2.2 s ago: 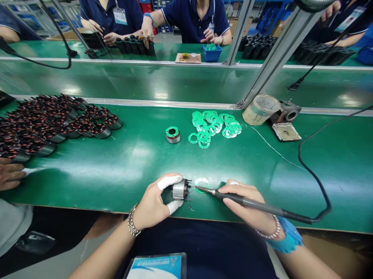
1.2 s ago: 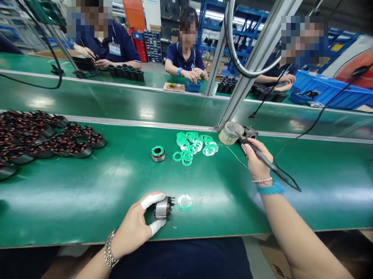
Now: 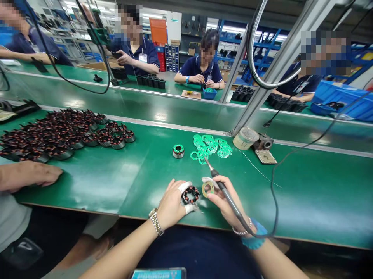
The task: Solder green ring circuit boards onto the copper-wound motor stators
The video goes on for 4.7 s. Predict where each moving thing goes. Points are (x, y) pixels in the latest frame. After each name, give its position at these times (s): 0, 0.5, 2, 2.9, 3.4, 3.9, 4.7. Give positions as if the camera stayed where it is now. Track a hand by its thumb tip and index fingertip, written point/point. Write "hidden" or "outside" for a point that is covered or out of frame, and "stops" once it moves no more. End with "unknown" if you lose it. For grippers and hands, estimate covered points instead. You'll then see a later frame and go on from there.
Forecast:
soldering iron: (226, 193) (212, 193) (203, 195) (208, 196) (214, 197) (234, 203) (230, 199)
green ring circuit board: (208, 188) (195, 187) (190, 195) (190, 196) stops
left hand: (197, 207)/(193, 185) (196, 208)/(193, 189) (192, 205)/(192, 185) (186, 193)/(187, 193) (185, 191)/(183, 198) stops
right hand: (209, 195)/(215, 180) (195, 199)/(200, 178) (189, 202)/(188, 186) (195, 203)/(194, 185) (201, 196)/(199, 189) (216, 201)/(209, 195) (212, 197)/(207, 190)

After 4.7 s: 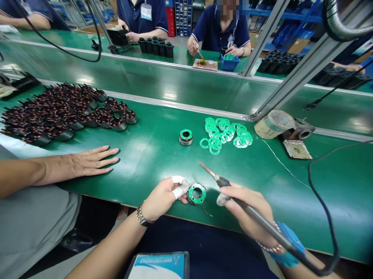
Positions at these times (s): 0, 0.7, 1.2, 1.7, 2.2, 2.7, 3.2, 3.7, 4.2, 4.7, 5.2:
soldering iron: (251, 211) (216, 204) (215, 203) (259, 219) (258, 219) (217, 202) (219, 210) (224, 211) (258, 239) (258, 242) (213, 210)
left hand: (191, 186)/(188, 194) (192, 195)/(190, 196) (190, 193)/(188, 197) (192, 192)/(189, 196) (191, 192)/(188, 195) (185, 194)/(186, 190) (194, 200)/(188, 201) (192, 197)/(188, 198) (190, 197)/(189, 197) (190, 196)/(189, 198) (192, 194)/(189, 194)
right hand: (225, 201)/(220, 193) (200, 204)/(200, 186) (201, 197)/(195, 191) (228, 207)/(220, 201) (227, 207)/(219, 202) (206, 200)/(196, 193) (200, 205)/(199, 193) (205, 199)/(201, 196) (230, 222)/(217, 216) (228, 222)/(215, 217) (196, 214)/(197, 192)

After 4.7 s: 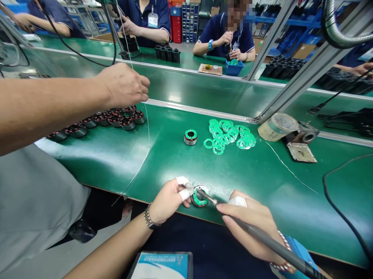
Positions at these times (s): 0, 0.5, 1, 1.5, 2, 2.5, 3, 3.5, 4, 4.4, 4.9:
soldering iron: (259, 235) (216, 206) (216, 203) (217, 204) (223, 202) (223, 202) (222, 200) (228, 206) (226, 206) stops
copper-wound motor stator: (200, 198) (200, 197) (201, 195) (202, 195) (208, 195) (208, 195) (206, 192) (210, 200) (207, 202) (207, 202) (206, 199)
green ring circuit board: (200, 195) (201, 196) (201, 194) (202, 194) (208, 193) (208, 193) (207, 192) (210, 198) (208, 201) (207, 200) (206, 198)
left hand: (194, 192)/(193, 194) (195, 190)/(193, 190) (186, 195)/(194, 192) (189, 201)/(194, 195) (192, 199)/(199, 188) (197, 192)/(197, 196) (193, 203)/(196, 187) (194, 195)/(202, 194) (197, 199)/(202, 196) (199, 196)/(202, 196) (195, 212)/(202, 187)
right hand: (230, 217)/(218, 211) (199, 210)/(201, 188) (201, 207)/(199, 187) (200, 205)/(201, 187) (207, 204)/(207, 184) (207, 205)/(207, 183) (206, 202)/(209, 183) (212, 212)/(212, 191) (209, 217)/(211, 192) (208, 215)/(210, 191) (206, 211)/(209, 188)

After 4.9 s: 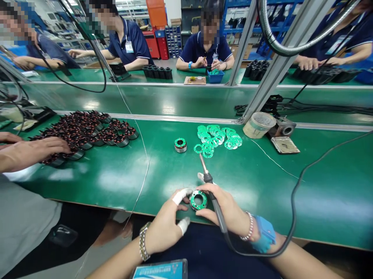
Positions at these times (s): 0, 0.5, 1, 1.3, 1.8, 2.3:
soldering iron: (215, 204) (224, 202) (224, 204) (237, 189) (268, 143) (247, 155)
copper-wound motor stator: (198, 201) (199, 194) (200, 191) (194, 186) (180, 148) hidden
green ring circuit board: (198, 200) (199, 192) (201, 189) (194, 184) (180, 146) hidden
left hand: (190, 215)/(194, 191) (199, 204)/(199, 186) (200, 203)/(199, 187) (194, 194)/(193, 176) (182, 155)/(182, 145) unknown
right hand: (199, 213)/(200, 190) (211, 201)/(211, 187) (213, 203)/(208, 189) (222, 189)/(223, 176) (259, 137)/(259, 136) (239, 151)/(236, 145)

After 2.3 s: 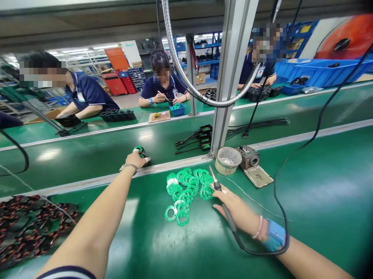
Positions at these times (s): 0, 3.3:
right hand: (217, 204)/(212, 198) (77, 177)/(77, 179)

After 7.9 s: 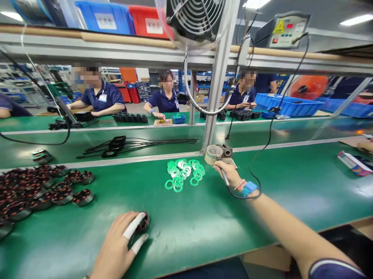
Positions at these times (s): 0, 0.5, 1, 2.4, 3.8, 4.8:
soldering iron: (224, 174) (196, 188) (186, 211) (180, 224) (196, 220) (196, 223)
copper-wound motor stator: (140, 222) (138, 221) (138, 236) (132, 243) (145, 237) (151, 234)
green ring circuit board: hidden hidden (175, 218) (170, 222) (167, 229) (167, 229)
left hand: (140, 234)/(142, 214) (137, 237)/(134, 213) (136, 251)/(138, 221) (139, 259)/(136, 232) (146, 251)/(150, 227) (150, 247)/(155, 223)
right hand: (214, 169)/(212, 167) (193, 189)/(189, 185) (187, 219)/(181, 216) (177, 228)/(170, 224) (185, 225)/(180, 219) (182, 231)/(177, 231)

